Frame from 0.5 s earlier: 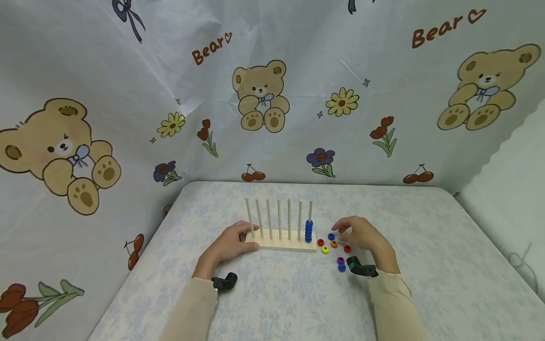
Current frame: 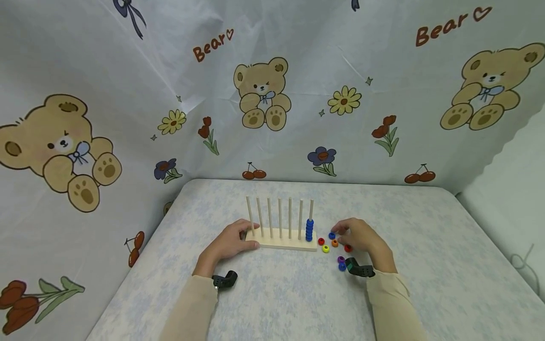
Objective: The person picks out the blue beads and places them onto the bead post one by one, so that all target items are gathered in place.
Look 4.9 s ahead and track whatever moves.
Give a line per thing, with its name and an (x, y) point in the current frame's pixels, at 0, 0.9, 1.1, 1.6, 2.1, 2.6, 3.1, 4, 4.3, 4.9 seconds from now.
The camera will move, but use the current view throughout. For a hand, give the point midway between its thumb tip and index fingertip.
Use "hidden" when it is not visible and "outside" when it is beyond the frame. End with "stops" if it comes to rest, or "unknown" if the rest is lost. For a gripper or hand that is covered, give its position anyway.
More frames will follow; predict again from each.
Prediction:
blue bead: (332, 236) (332, 236) (331, 235) (330, 233) (329, 227) (332, 215) (334, 201) (326, 192) (321, 195) (316, 198)
right hand: (339, 239) (337, 239) (337, 239) (335, 238) (333, 232) (335, 219) (338, 205) (330, 195) (326, 198) (320, 201)

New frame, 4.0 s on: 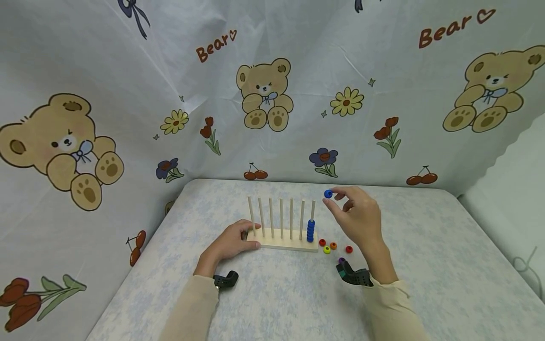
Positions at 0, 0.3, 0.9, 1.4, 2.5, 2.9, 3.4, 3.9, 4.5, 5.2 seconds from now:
blue bead: (328, 193) (323, 196) (317, 199) (315, 200) (314, 201) (313, 202) (312, 219) stops
right hand: (332, 196) (327, 199) (322, 202) (319, 203) (317, 205) (317, 206) (322, 203) (337, 202) (343, 222) (340, 249)

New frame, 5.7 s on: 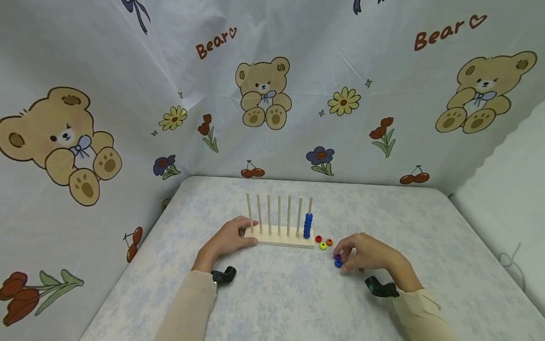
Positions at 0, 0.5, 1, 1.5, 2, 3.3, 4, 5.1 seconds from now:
blue bead: (338, 264) (337, 264) (338, 265) (339, 265) (337, 252) (331, 210) (319, 193) (311, 198)
right hand: (341, 265) (340, 268) (341, 270) (342, 269) (341, 257) (332, 214) (319, 196) (312, 199)

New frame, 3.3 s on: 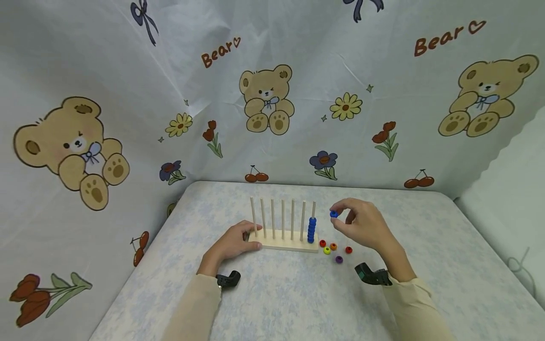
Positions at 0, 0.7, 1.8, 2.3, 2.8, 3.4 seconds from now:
blue bead: (334, 214) (322, 196) (314, 202) (314, 205) (312, 216) (312, 216)
right hand: (335, 217) (322, 200) (315, 203) (316, 207) (322, 207) (330, 204)

